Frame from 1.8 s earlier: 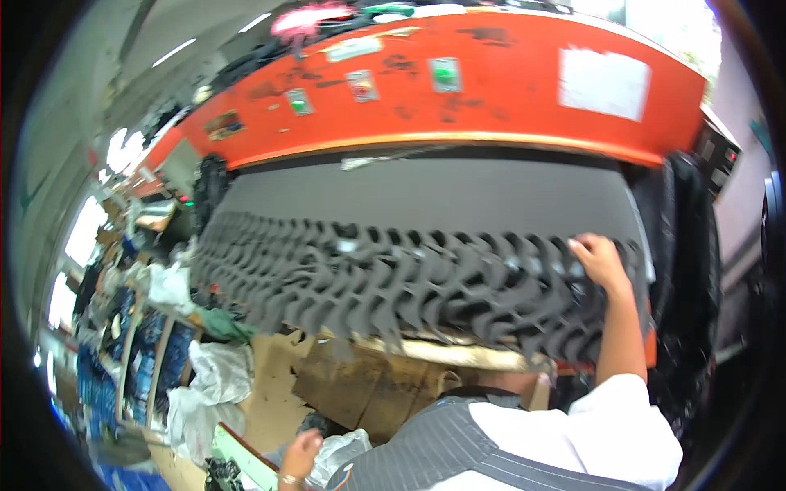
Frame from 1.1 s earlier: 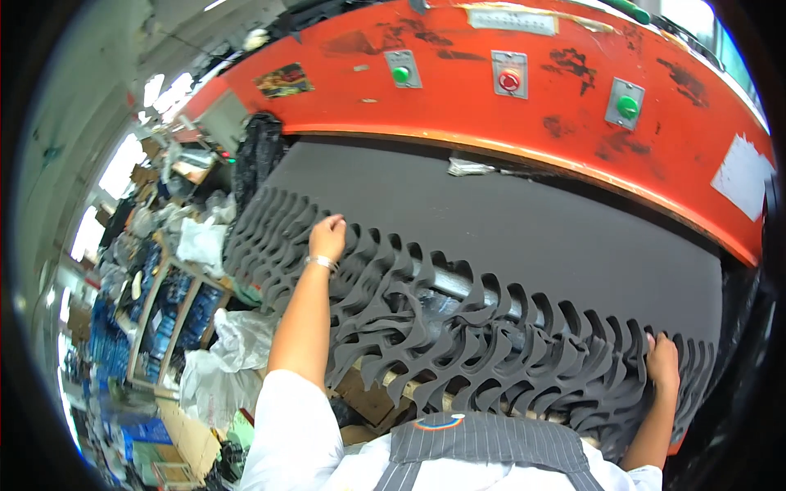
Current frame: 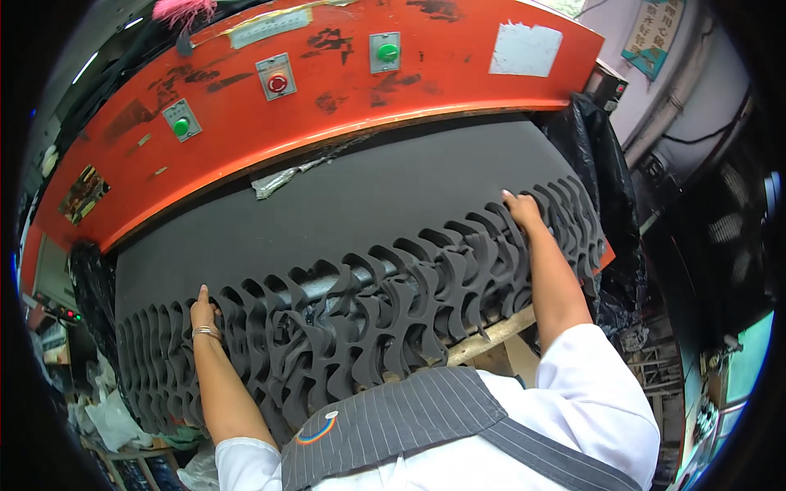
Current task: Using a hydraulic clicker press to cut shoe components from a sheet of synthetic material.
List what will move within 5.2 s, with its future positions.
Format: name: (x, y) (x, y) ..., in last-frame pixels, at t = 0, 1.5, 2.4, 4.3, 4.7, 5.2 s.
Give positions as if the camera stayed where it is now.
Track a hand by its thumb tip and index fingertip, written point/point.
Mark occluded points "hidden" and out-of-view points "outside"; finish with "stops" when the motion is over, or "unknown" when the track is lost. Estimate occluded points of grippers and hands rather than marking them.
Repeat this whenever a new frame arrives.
dark gray foam sheet with cutouts: (350, 264) (375, 246) (446, 267) (446, 267) (446, 267) (409, 304)
left hand: (201, 282)/(210, 298) (289, 154)/(275, 149) (245, 366)/(228, 358) (155, 340)/(153, 315) (367, 401)/(349, 342) (347, 380)/(342, 346)
right hand: (501, 191)/(514, 203) (503, 207)/(511, 225) outside (384, 411)/(377, 403) (486, 360)/(485, 353) (490, 345)/(489, 328)

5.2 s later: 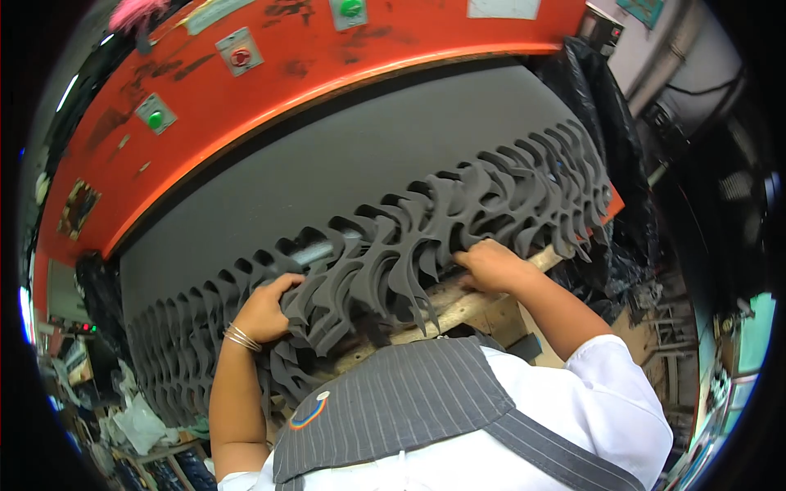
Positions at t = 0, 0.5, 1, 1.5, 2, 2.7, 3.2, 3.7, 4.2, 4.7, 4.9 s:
dark gray foam sheet with cutouts: (356, 233) (298, 257) (202, 406) stops
curved metal cutting die: hidden (488, 301) (332, 325) (354, 418) (345, 403) (418, 402) (342, 431) (364, 417) outside outside outside
flat white pad: hidden hidden hidden hidden hidden hidden hidden (289, 394) outside outside outside
left hand: (309, 318)/(306, 285) (283, 366)/(267, 339) (360, 358)/(304, 326) (357, 429)/(365, 407) (390, 403)/(348, 395) (425, 421)/(375, 403) (328, 453)/(306, 419) (324, 436)/(324, 403) outside outside outside
right hand: (463, 280)/(461, 263) (532, 320)/(522, 298) (289, 292)/(278, 291) outside outside (330, 389)/(311, 388) (408, 280)/(389, 271) (307, 388)/(298, 368) outside outside outside

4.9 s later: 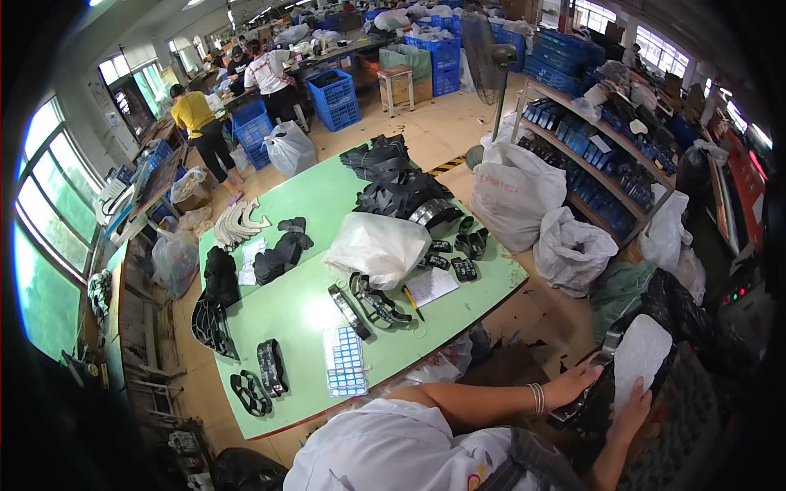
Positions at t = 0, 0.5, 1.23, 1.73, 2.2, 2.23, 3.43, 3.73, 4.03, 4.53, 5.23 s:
dark gray foam sheet with cutouts: (682, 423) (682, 423) (682, 423) (682, 423) (682, 423) (682, 423) (652, 464) outside stops
curved metal cutting die: (589, 381) (569, 379) (584, 330) (600, 306) (653, 350) (654, 354) (676, 460) (686, 453) (670, 481) hidden hidden
flat white pad: (640, 357) (627, 360) (614, 348) (631, 371) hidden hidden hidden hidden hidden hidden hidden
left hand: (597, 365)/(596, 351) (582, 362)/(580, 347) (582, 348)/(580, 325) (610, 292)/(602, 296) (677, 341)/(670, 343) (681, 342)/(671, 338) (712, 385)/(717, 375) (717, 377)/(723, 371) unknown
right hand: (637, 381)/(630, 384) (623, 385)/(629, 388) (607, 377)/(619, 382) (617, 401)/(625, 399) unknown

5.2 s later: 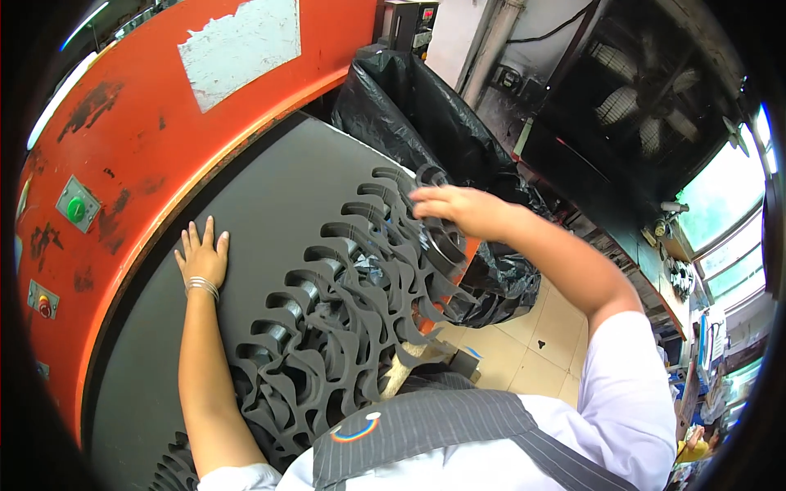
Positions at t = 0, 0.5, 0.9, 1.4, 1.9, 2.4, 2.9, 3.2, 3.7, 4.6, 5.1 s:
curved metal cutting die: (440, 231) (333, 149) (333, 133) (338, 134) (331, 131) (341, 133) (341, 133) (341, 133) (341, 133) (341, 133) (307, 136)
sliding press table with wooden handle: (399, 368) (399, 368) (399, 368) (399, 368) (399, 368) (399, 368) (399, 368) (399, 368) (325, 334) (319, 345) (428, 284)
left hand: (224, 236)/(207, 219) (224, 281)/(205, 263) (303, 194)/(281, 177) (315, 182)/(296, 160) (312, 174)/(294, 154) (131, 346)/(122, 338) unknown
right hand: (451, 217)/(419, 213) (333, 145)/(316, 133) (354, 171)/(340, 146) (367, 183)/(353, 160) (359, 168)/(348, 141) (327, 201)/(314, 183) (109, 299)/(107, 283) (243, 334)/(244, 318) (342, 332)/(330, 316) (350, 330)/(334, 317) (312, 167)/(321, 151)

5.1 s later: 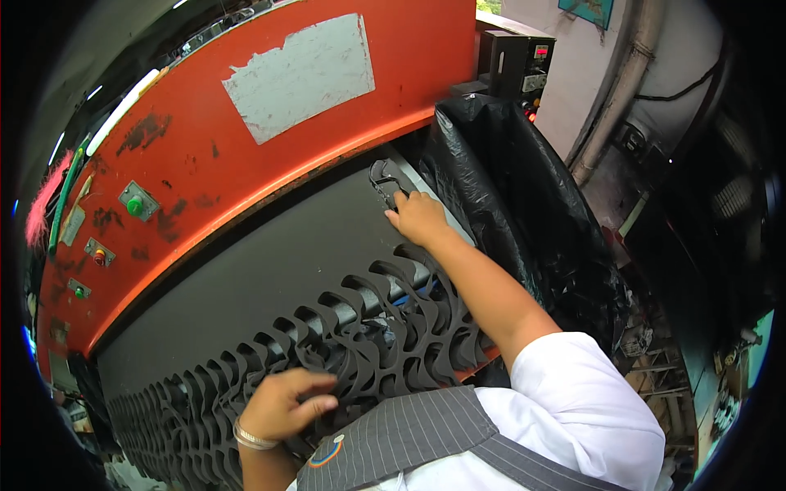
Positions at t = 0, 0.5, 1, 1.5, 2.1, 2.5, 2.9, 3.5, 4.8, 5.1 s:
curved metal cutting die: (388, 184) (464, 214) (637, 258) (387, 194) (381, 183) (376, 188) (370, 200) stops
curved gray foam cutout: (386, 182) (434, 221) (508, 172) hidden hidden hidden hidden hidden hidden hidden
sliding press table with wooden handle: (473, 366) (473, 366) (473, 366) (473, 366) (473, 366) (473, 366) (473, 366) (473, 366) (312, 361) (328, 384)
left hand: (336, 404)/(330, 385) (490, 221)/(475, 199) (549, 192)/(517, 174) (362, 217)/(336, 190) (363, 213)/(346, 182) (341, 209)/(333, 187) (141, 321)/(129, 313) (134, 365)/(136, 358) (333, 385)/(311, 368) (340, 405)/(319, 388)
right hand: (387, 217)/(403, 200) (479, 289)/(478, 243) (612, 289)/(614, 284) (397, 237)/(390, 208) (402, 231)/(392, 197) (396, 228)/(388, 174) (314, 275)/(310, 239) (195, 338)/(196, 322) (335, 370)/(332, 356) (342, 379)/(341, 363)

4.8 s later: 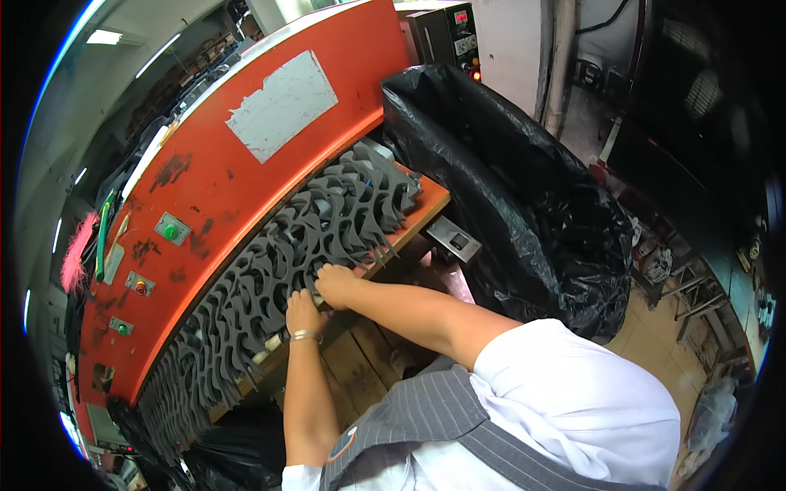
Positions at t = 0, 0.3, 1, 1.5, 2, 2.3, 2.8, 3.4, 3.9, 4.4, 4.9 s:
curved metal cutting die: (329, 164) (329, 164) (347, 146) (472, 180) (476, 172) (330, 169) (320, 162) (307, 183) hidden hidden hidden
curved gray foam cutout: hidden hidden (349, 153) (465, 182) (456, 152) hidden hidden hidden hidden hidden hidden
sliding press table with wooden handle: (317, 302) (329, 318) (425, 279) (425, 279) (425, 279) (425, 279) (425, 279) (425, 279) (425, 279) (425, 279) (323, 313)
left hand: (331, 314)/(312, 299) (335, 327)/(318, 313) (328, 191)/(329, 186) (465, 204)/(464, 177) (415, 144)/(404, 136) (319, 197)/(311, 184) (322, 203)/(315, 182) (301, 213)/(298, 198) (136, 343)/(127, 353) (206, 330)/(208, 332) (328, 327)/(313, 313)
right hand: (330, 298)/(327, 288) (328, 294)/(329, 286) (365, 147)/(364, 148) (466, 237)/(470, 223) (476, 217)/(486, 195) (347, 203)/(344, 184) (343, 200)/(339, 180) (333, 206)/(327, 182) (195, 278)/(187, 254) (254, 298)/(253, 288) (340, 319)/(326, 299)

